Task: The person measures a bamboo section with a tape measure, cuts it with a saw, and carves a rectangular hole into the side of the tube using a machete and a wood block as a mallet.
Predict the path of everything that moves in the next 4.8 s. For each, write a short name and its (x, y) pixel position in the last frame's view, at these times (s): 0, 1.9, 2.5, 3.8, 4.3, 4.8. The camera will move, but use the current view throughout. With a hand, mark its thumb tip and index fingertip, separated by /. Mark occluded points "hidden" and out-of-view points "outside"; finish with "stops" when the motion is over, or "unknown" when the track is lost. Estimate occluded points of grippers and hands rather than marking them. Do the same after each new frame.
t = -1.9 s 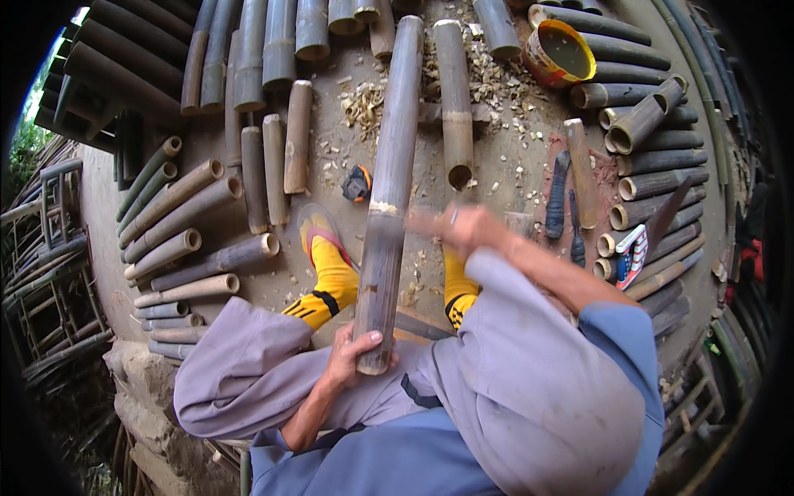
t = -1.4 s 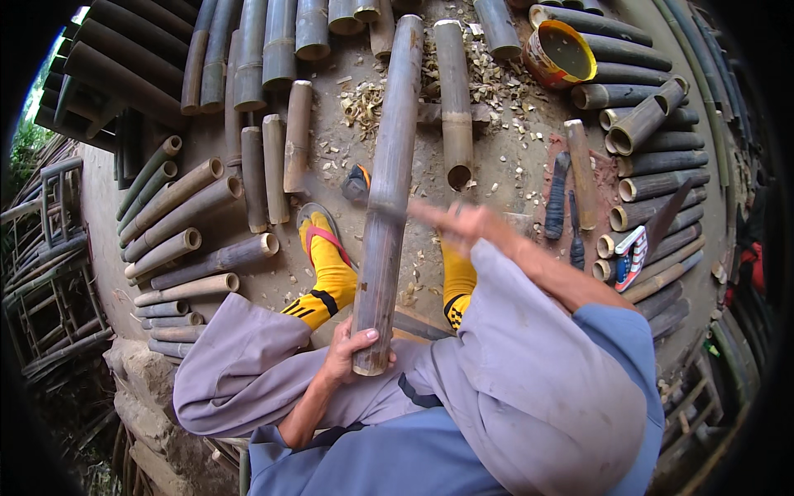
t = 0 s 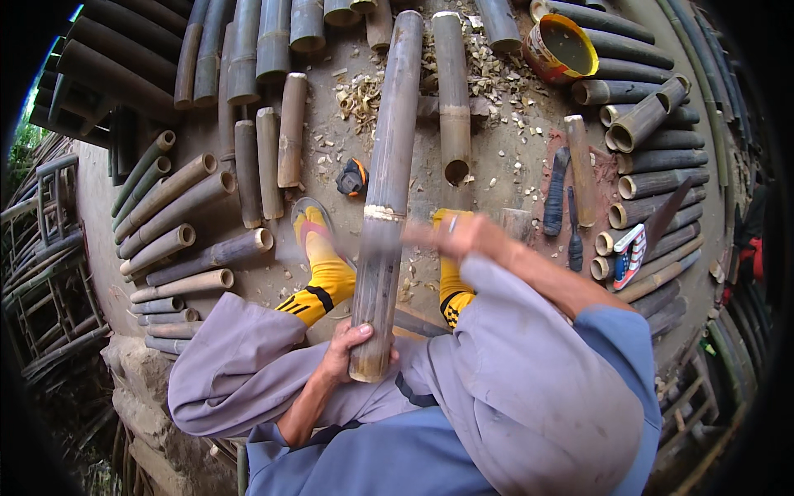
long dark gray bamboo tube: (387, 196) (383, 195) (390, 189) (390, 145) (278, 64) (269, 81)
long straight-bladed knife: (395, 234) (400, 192) (591, 223) (644, 170) (646, 162) (643, 158)
left hand: (364, 329)/(384, 325) (348, 321)/(381, 323) (383, 315)/(372, 292) (399, 207)/(389, 185) (335, 130)/(322, 109) (292, 122)/(275, 97)
right hand: (446, 242)/(406, 234) (440, 233)/(406, 207) (569, 257)/(597, 234) (624, 178)/(652, 171) (626, 166)/(644, 173) (630, 171)/(648, 170)

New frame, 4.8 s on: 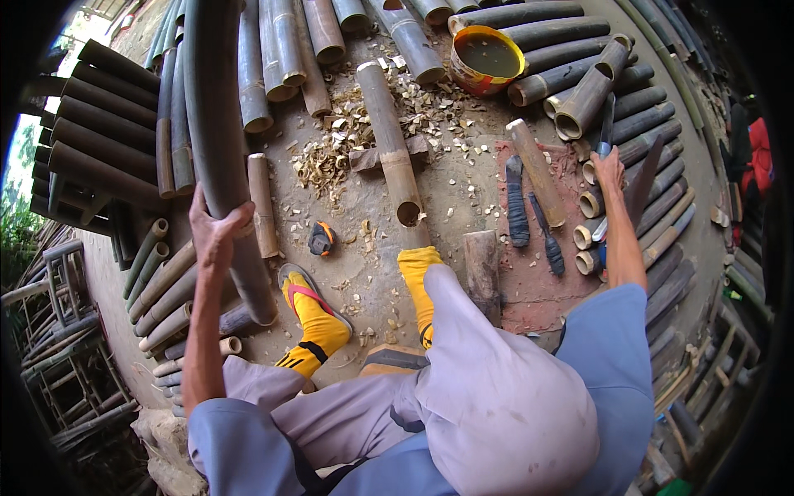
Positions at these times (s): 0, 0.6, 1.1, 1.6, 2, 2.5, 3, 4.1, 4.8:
long dark gray bamboo tube: (223, 174) (279, 172) (360, 200) (339, 183) (340, 167) (368, 204) (372, 205) (365, 222) (366, 222)
tan bamboo tube with a side hole: (404, 198) (404, 198) (404, 198) (417, 174) (402, 145) (377, 230) (382, 230) (385, 238) (385, 238)
curved knife with thick black wrapped handle: (516, 198) (516, 198) (516, 198) (516, 198) (516, 198) (516, 198) (516, 198) (518, 193) (493, 186)
left hand: (248, 205)/(232, 184) (257, 262)/(261, 219) (346, 270)/(342, 239) (323, 242)/(321, 209) (321, 217)/(309, 182) (330, 260)/(327, 231) (331, 268)/(325, 237) (369, 281)/(328, 233) (374, 267)/(333, 227)
right hand: (597, 154)/(616, 146) (631, 113)/(634, 87) (458, 223)/(456, 189) (410, 153)/(422, 148) (418, 115)/(416, 115) (368, 224)/(387, 232) (362, 229)/(393, 223) (509, 193)/(525, 176) (497, 166)/(498, 163)

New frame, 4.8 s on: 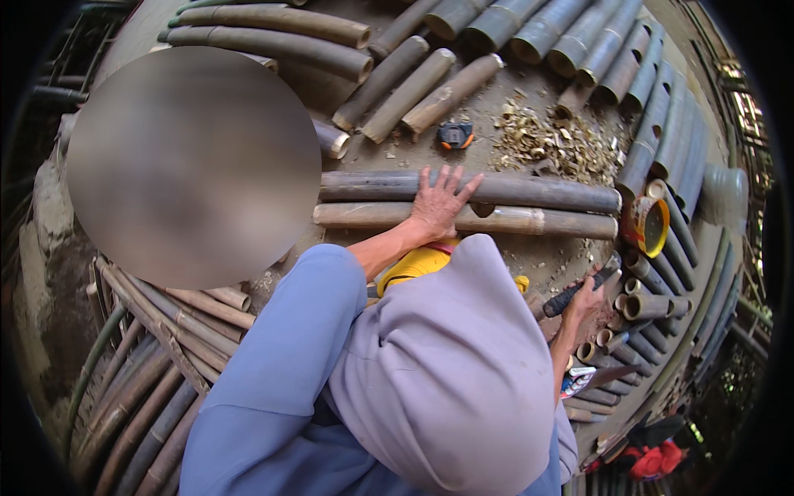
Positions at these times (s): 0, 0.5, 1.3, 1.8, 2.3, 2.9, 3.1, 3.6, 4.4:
curved knife with thick black wrapped handle: (583, 288) (607, 275) (600, 273) (601, 274) (606, 269) (486, 247) (484, 244) (482, 240) (507, 246)
left hand: (457, 230)/(481, 176) (452, 221)/(481, 176) (429, 228)/(458, 169) (429, 227)/(458, 169) (433, 230)/(463, 171) (443, 231)/(462, 170) stops
right hand: (591, 277)/(590, 276) (617, 263)/(616, 265) (598, 261)/(596, 262) (594, 259)/(591, 259) (596, 260)/(597, 261) (471, 253)/(478, 227) (468, 248)/(477, 223) (472, 242)/(477, 224) (494, 246)/(503, 218)

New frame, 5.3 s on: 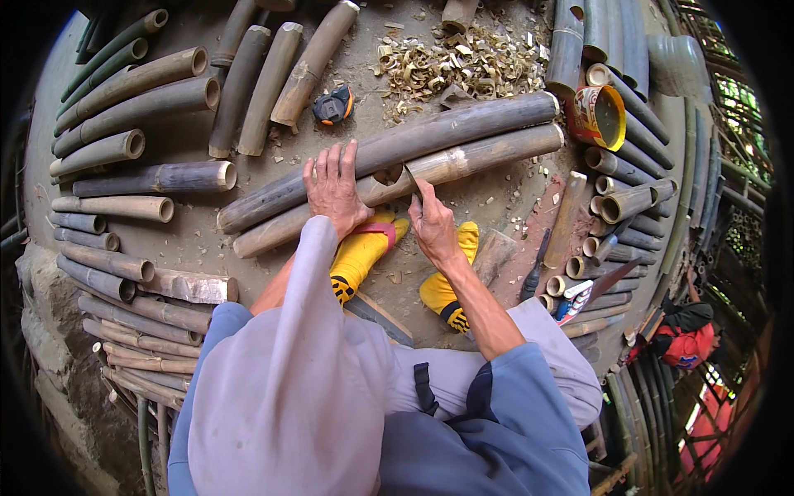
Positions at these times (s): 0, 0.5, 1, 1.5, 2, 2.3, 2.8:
curved knife with thick black wrapped handle: (426, 207) (424, 211) (401, 220) (396, 220) (549, 217) (533, 228) (544, 244)
right hand: (415, 201)/(418, 179) (411, 212)/(416, 199) (391, 213)/(392, 193) (385, 215)/(394, 207) (529, 212)/(555, 201) (516, 228)/(539, 219) (502, 183)/(521, 159)

